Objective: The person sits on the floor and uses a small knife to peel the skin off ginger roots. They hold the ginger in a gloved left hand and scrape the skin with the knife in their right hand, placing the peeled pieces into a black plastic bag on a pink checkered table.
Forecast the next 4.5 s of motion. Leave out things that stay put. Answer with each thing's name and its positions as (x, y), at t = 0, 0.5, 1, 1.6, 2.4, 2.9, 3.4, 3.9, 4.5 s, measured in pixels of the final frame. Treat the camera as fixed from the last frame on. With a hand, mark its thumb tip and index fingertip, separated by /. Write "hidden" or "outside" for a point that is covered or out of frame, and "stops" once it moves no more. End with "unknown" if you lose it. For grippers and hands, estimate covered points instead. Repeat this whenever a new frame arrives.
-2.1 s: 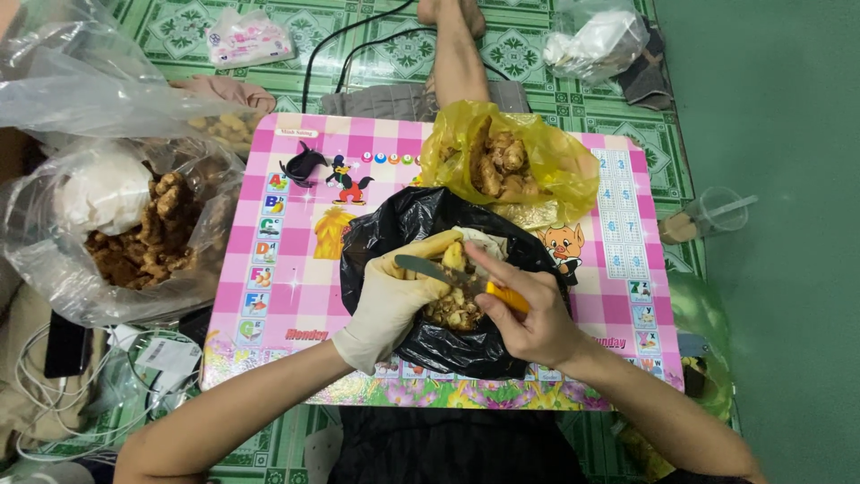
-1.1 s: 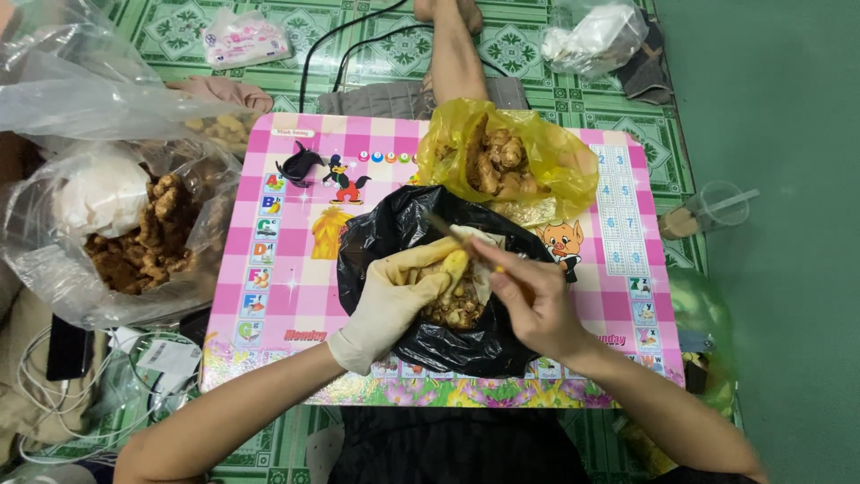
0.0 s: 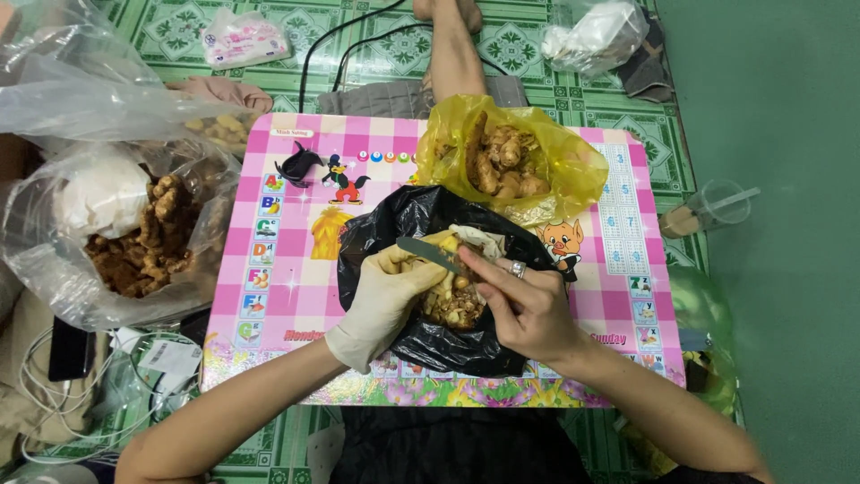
small knife with yellow handle: (461, 268) (460, 278) (474, 270) (486, 248) (463, 279) (490, 240) (459, 274) (492, 232) (458, 278)
partly peeled ginger piece: (442, 258) (444, 258) (442, 259) (453, 272) (446, 259) (451, 264) (445, 258) (450, 265) (443, 258)
left hand: (445, 266)/(438, 250) (461, 271)/(451, 237) (464, 275)/(455, 238) (464, 287)/(459, 244) (461, 275)/(451, 235) (461, 277)/(453, 240) (460, 279)/(447, 240) (462, 276)/(455, 239) (451, 274)/(444, 243)
right hand: (482, 280)/(457, 250) (479, 287)/(456, 251) (488, 280)/(473, 238) (502, 269)/(482, 238) (481, 290)/(457, 252) (505, 265)/(487, 228) (481, 287)/(459, 260) (507, 256)/(490, 223) (478, 291)/(457, 258)

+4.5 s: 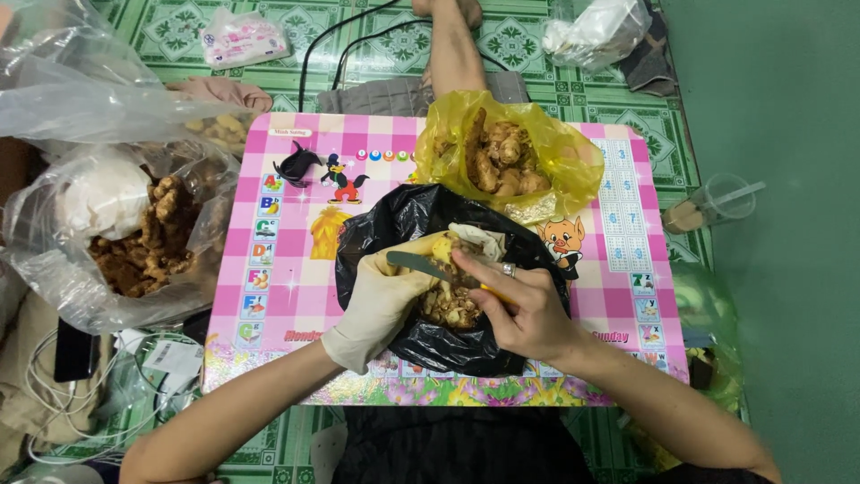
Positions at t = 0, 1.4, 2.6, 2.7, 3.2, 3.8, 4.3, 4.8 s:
small knife with yellow handle: (454, 277) (480, 245) (457, 271) (459, 269) (459, 275) (506, 238) (457, 274) (458, 275)
right hand: (475, 290)/(453, 257) (497, 267)/(477, 232) (478, 284)/(453, 259) (482, 282)/(457, 257) (478, 290)/(458, 259) (509, 261)/(492, 227) (476, 291)/(455, 262) (481, 288)/(456, 259)

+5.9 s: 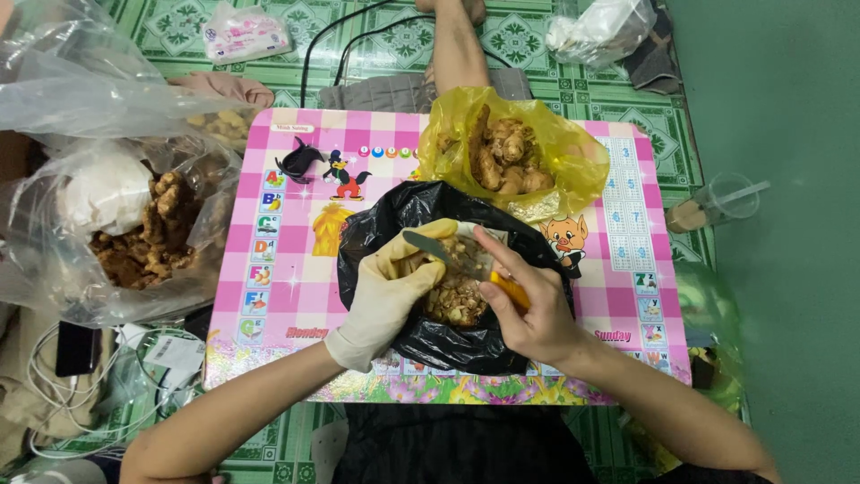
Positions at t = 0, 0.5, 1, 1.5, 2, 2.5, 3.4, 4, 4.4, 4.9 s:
small knife with yellow handle: (469, 265) (466, 271) (483, 246) (471, 266) (475, 265) (467, 265) (472, 265) (475, 264) (483, 256) (471, 271)
left hand: (450, 263)/(446, 228) (450, 268)/(451, 238) (456, 276)/(455, 244) (454, 270)/(452, 251) (448, 263)/(443, 236) (453, 269)/(446, 242) (449, 273)/(440, 243) (455, 258)/(449, 230) (452, 263)/(445, 231) (448, 265)/(441, 229)
right hand: (483, 283)/(475, 229) (484, 286)/(460, 244) (504, 268)/(479, 230) (491, 278)/(460, 249) (495, 277)/(478, 229) (488, 282)/(459, 253) (490, 284)/(462, 247) (495, 279)/(468, 239) (498, 276)/(473, 239) (490, 289)/(463, 246)

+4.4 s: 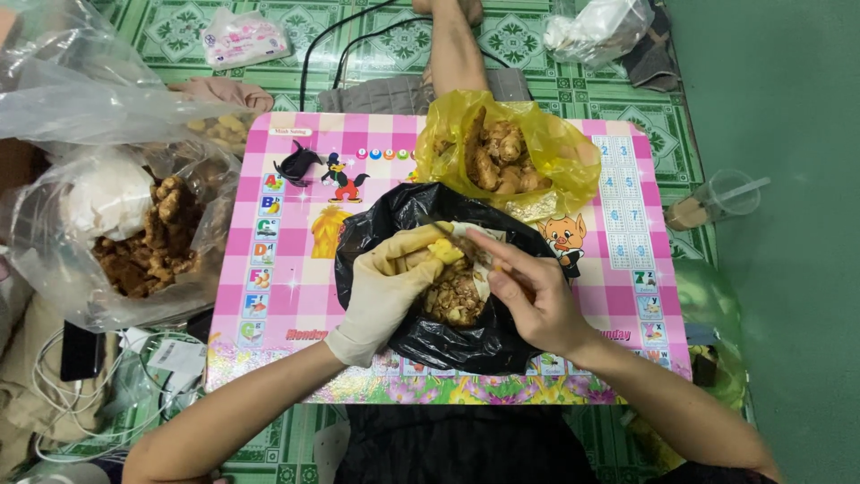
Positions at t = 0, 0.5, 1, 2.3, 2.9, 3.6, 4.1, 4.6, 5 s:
small knife with yellow handle: (478, 255) (467, 270) (467, 275) (470, 271) (510, 258) (460, 271) (466, 270) (462, 279) (484, 252)
left hand: (448, 263)/(441, 231) (444, 264)/(437, 229) (448, 271)/(438, 244) (447, 260)/(451, 236) (437, 268)/(437, 240) (453, 274)/(447, 234) (456, 277)/(445, 215) (458, 291)/(445, 240) (455, 278)/(450, 232)
right hand: (494, 275)/(468, 238) (485, 288)/(458, 246) (482, 292)/(455, 252) (492, 281)/(467, 249) (519, 256)/(495, 220) (477, 289)/(456, 245) (481, 289)/(465, 239) (480, 290)/(458, 254) (498, 281)/(481, 241)

